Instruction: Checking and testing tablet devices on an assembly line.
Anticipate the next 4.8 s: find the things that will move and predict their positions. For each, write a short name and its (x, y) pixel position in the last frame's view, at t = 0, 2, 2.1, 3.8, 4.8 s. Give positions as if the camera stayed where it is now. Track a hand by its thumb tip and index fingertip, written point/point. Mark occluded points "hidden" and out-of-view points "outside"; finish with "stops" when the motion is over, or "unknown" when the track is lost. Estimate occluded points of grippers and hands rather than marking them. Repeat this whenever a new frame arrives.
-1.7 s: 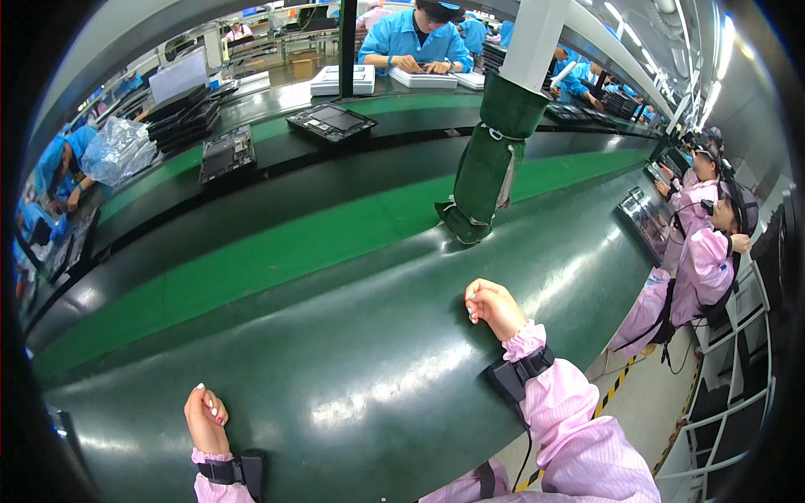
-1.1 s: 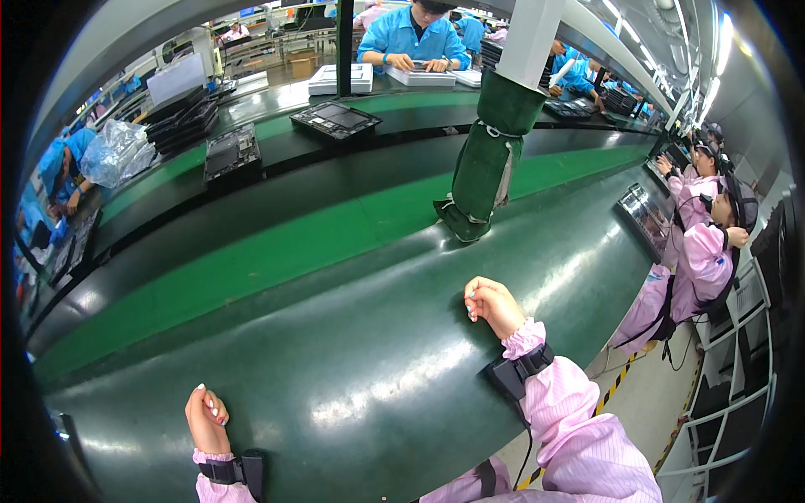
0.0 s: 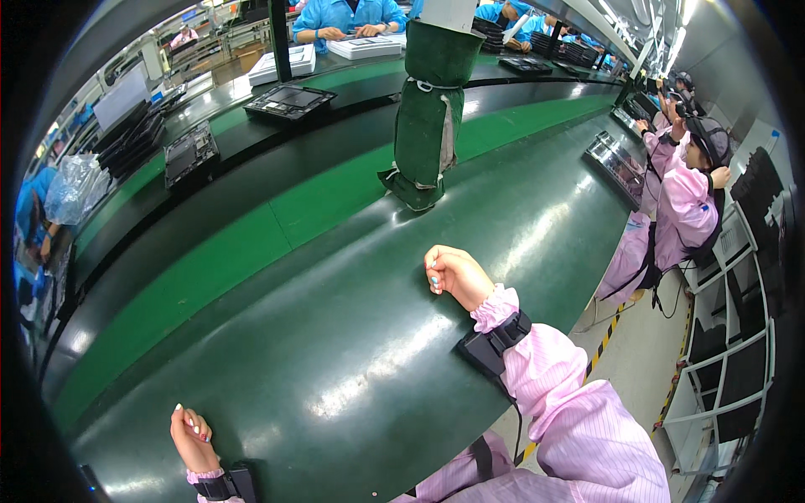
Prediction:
right hand: (435, 263)/(431, 266) (447, 258)/(448, 261) (447, 258)/(448, 261) unknown

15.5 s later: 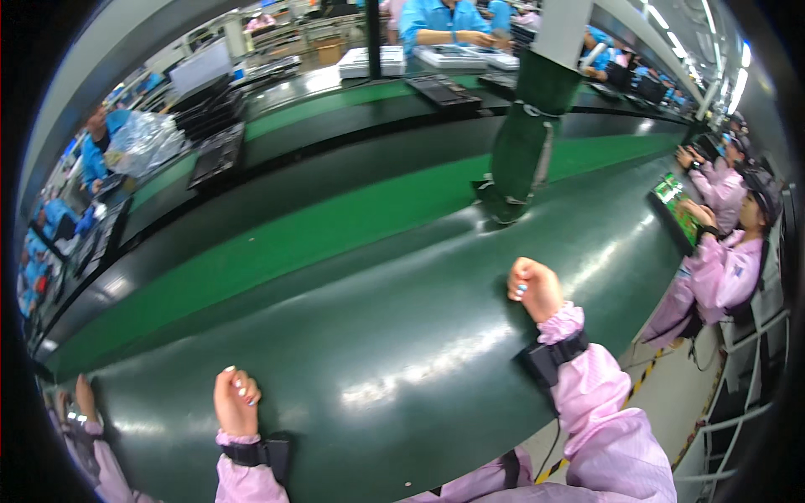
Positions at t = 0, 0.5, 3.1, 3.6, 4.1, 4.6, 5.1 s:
right hand: (523, 272)/(524, 277) (525, 272)/(523, 276) (518, 278)/(516, 282) (518, 277)/(517, 281) (517, 276)/(517, 279) (529, 277)/(525, 277) (655, 271)/(661, 267)

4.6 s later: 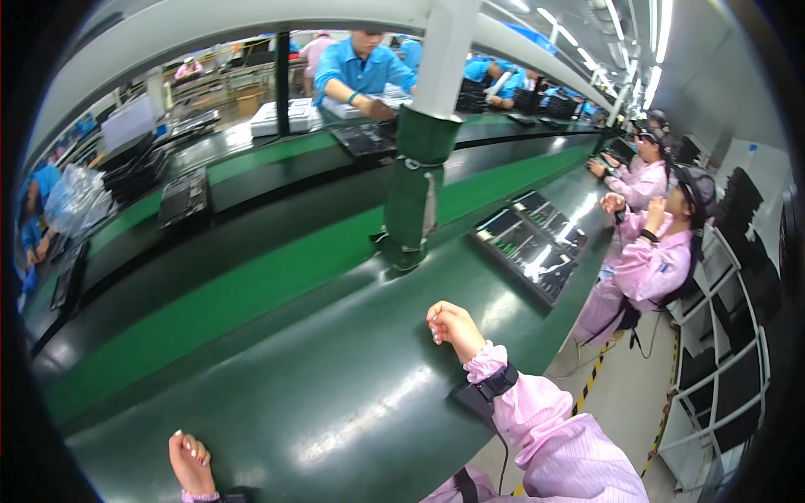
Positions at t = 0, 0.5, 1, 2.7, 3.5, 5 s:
black tray holding two tablets: (531, 245) (531, 245) (531, 245) (484, 361) (305, 451) (299, 439)
left hand: (173, 430)/(183, 446) (178, 430)/(184, 445) (177, 431)/(183, 445) (449, 501)/(413, 461) outside outside/(227, 496)
right hand: (439, 317)/(434, 318) (575, 282)/(581, 276) (569, 273)/(567, 271) (528, 403)/(519, 406) outside (426, 424)/(420, 415)

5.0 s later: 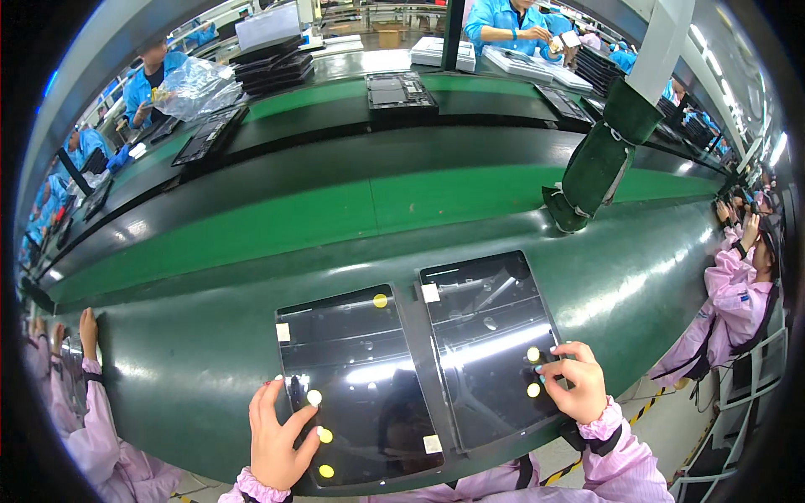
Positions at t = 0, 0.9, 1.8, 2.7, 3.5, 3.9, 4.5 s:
left hand: (314, 436)/(308, 405) (310, 442)/(293, 405) (323, 435)/(297, 391) (355, 496)/(296, 427) (341, 488)/(290, 418) stops
right hand: (547, 381)/(548, 370) (558, 381)/(564, 343) (539, 386)/(538, 352) (567, 360)/(573, 334) (556, 352)/(556, 344) stops

